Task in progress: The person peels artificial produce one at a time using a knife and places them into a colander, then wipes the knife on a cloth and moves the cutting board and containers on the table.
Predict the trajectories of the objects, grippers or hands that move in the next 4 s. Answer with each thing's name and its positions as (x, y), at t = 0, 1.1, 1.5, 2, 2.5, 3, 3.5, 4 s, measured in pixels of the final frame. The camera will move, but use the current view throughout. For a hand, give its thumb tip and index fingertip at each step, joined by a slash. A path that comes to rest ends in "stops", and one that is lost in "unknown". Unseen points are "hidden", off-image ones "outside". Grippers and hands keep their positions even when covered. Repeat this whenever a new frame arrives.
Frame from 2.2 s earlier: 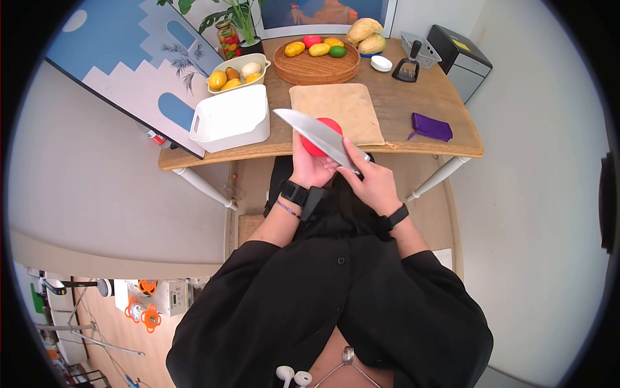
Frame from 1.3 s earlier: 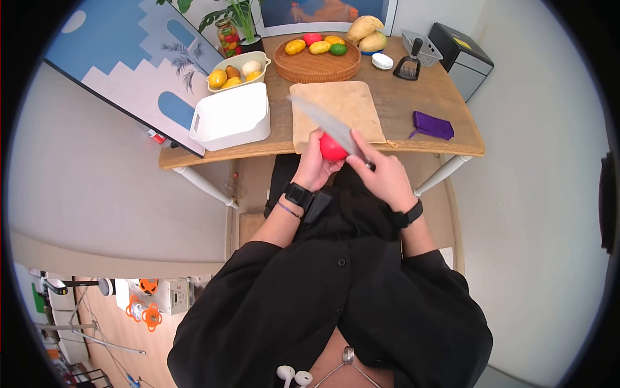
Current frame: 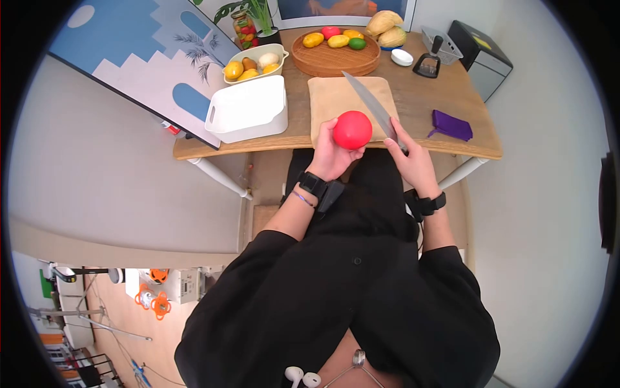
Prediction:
kitchen knife with black handle: (378, 112) (375, 134) (364, 112) (362, 102) (388, 86) (414, 103) (414, 103) (413, 98)
red artificial tomato: (352, 130) (296, 103) (259, 58) stops
red artificial tomato: (330, 32) (330, 32) (330, 32) (330, 32) (330, 32) (330, 32) (333, 25) (367, 52)
left hand: (332, 117)/(356, 121) (306, 104)/(294, 83) (272, 55)/(257, 47) (267, 62)/(259, 45) (337, 68)/(335, 63) (336, 31)/(326, 26) (343, 30)/(325, 21) (380, 57)/(358, 42)
right hand: (386, 141)/(393, 118) (383, 159)/(389, 136) (375, 134)/(378, 113) (372, 119)/(374, 102) (390, 105)/(397, 90) (413, 117)/(423, 107) stops

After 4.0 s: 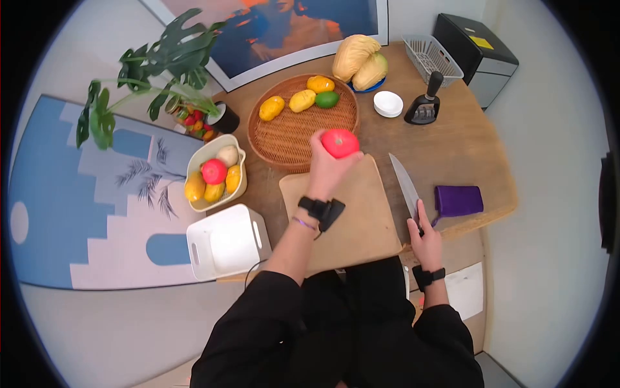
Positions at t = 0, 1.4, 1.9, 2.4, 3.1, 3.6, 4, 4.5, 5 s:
kitchen knife with black handle: (409, 194) (363, 260) (361, 255) (358, 258) (356, 262) (358, 257) stops
red artificial tomato: (339, 145) (313, 237) (312, 234) (313, 239) stops
left hand: (359, 154)/(324, 130) (298, 233)/(306, 220) (306, 239)/(307, 220) (297, 231)/(310, 221) (290, 230)/(309, 226) (291, 238)/(313, 231) (288, 227)/(313, 229) (293, 234)/(313, 227) (293, 233)/(313, 226)
right hand: (410, 222)/(421, 201) (376, 284)/(378, 259) (374, 279)/(375, 254) (374, 281)/(373, 257) (373, 286)/(371, 262) (373, 283)/(374, 257) stops

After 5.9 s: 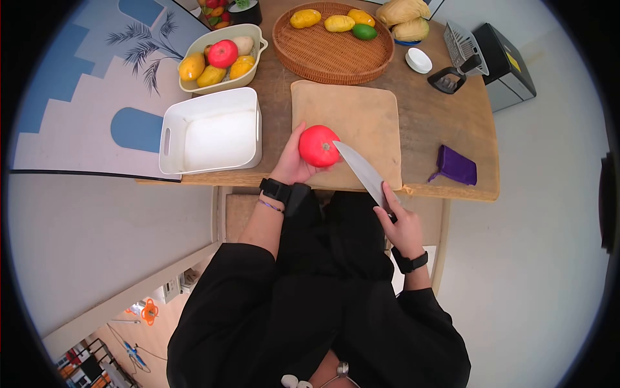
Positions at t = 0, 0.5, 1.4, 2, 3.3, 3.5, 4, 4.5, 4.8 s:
kitchen knife with black handle: (368, 177) (360, 175) (353, 164) (349, 157) stops
red artificial tomato: (320, 145) (324, 145) (340, 163) (344, 163) (342, 160) (343, 157) (338, 157) (339, 164) (338, 158)
left hand: (301, 121)/(332, 135) (312, 133)/(330, 134) (338, 165)/(345, 147) (346, 165)/(343, 149) (338, 154)/(341, 139) (338, 150)/(344, 139) (336, 151)/(339, 139) (347, 172)/(344, 144) (339, 157)/(338, 137)
right hand: (375, 210)/(385, 182) (368, 208)/(378, 180) (361, 199)/(372, 169) (357, 193)/(368, 162) (358, 196)/(369, 164) stops

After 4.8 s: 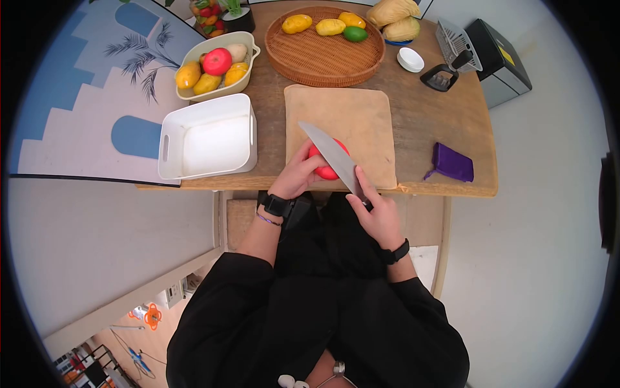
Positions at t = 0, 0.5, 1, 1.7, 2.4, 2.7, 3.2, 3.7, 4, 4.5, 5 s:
kitchen knife with black handle: (339, 161) (342, 162) (339, 164) (336, 168) (336, 172) (336, 170) (335, 171) (335, 171) (330, 175) (335, 173) (342, 168)
left hand: (329, 157)/(329, 138) (329, 157)/(328, 136) (325, 155)/(327, 138) (318, 150)/(326, 140) (319, 158)/(330, 147) (322, 157)/(333, 148) (314, 153)/(331, 152) (316, 155)/(333, 149) (310, 150)/(329, 149) (315, 153)/(330, 152) (316, 156)/(333, 156)
right hand: (349, 198)/(359, 166) (351, 198)/(360, 168) (349, 201)/(359, 169) (346, 204)/(356, 172) (347, 207)/(355, 174) (347, 206)/(356, 173) (346, 207)/(355, 174) (346, 208)/(356, 175) (344, 210)/(351, 177) (345, 209)/(354, 176) (348, 204)/(358, 172)

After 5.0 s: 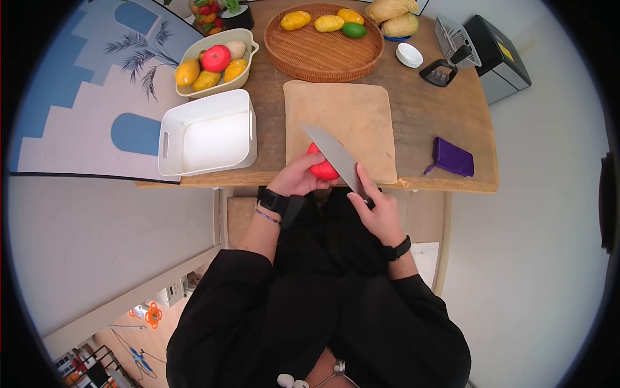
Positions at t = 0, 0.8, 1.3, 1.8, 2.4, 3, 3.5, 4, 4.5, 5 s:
left hand: (316, 149)/(334, 150) (323, 150)/(334, 144) (319, 150)/(334, 150) (312, 143)/(330, 145) (312, 143)/(331, 143) (306, 142)/(328, 147) (307, 144)/(330, 145) (308, 147)/(332, 148) stops

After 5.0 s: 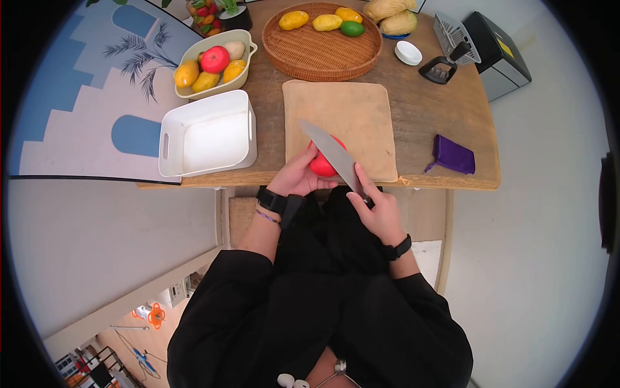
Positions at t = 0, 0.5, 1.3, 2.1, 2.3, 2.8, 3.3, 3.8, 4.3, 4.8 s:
kitchen knife with black handle: (340, 159) (335, 164) (334, 165) (329, 145) (326, 153) (320, 161) (324, 143) (326, 144) (325, 143) (320, 146)
red artificial tomato: (326, 156) (319, 153) (320, 150) (330, 128) (328, 138) (320, 144) (329, 152) (322, 154) stops
left hand: (312, 143)/(331, 146) (303, 138)/(326, 139) (301, 140)/(323, 138) (311, 122)/(338, 127) (307, 134)/(333, 135) (301, 144)/(322, 144) (309, 139)/(334, 143) (304, 138)/(329, 143) (310, 137)/(330, 140) (307, 141)/(328, 147)
right hand: (349, 198)/(357, 165) (348, 200)/(355, 168) (346, 201)/(354, 168) (348, 184)/(352, 140) (347, 189)/(350, 146) (338, 195)/(339, 156) (337, 183)/(345, 143) (341, 182)/(347, 145) (343, 178)/(345, 142) (338, 181)/(340, 144)

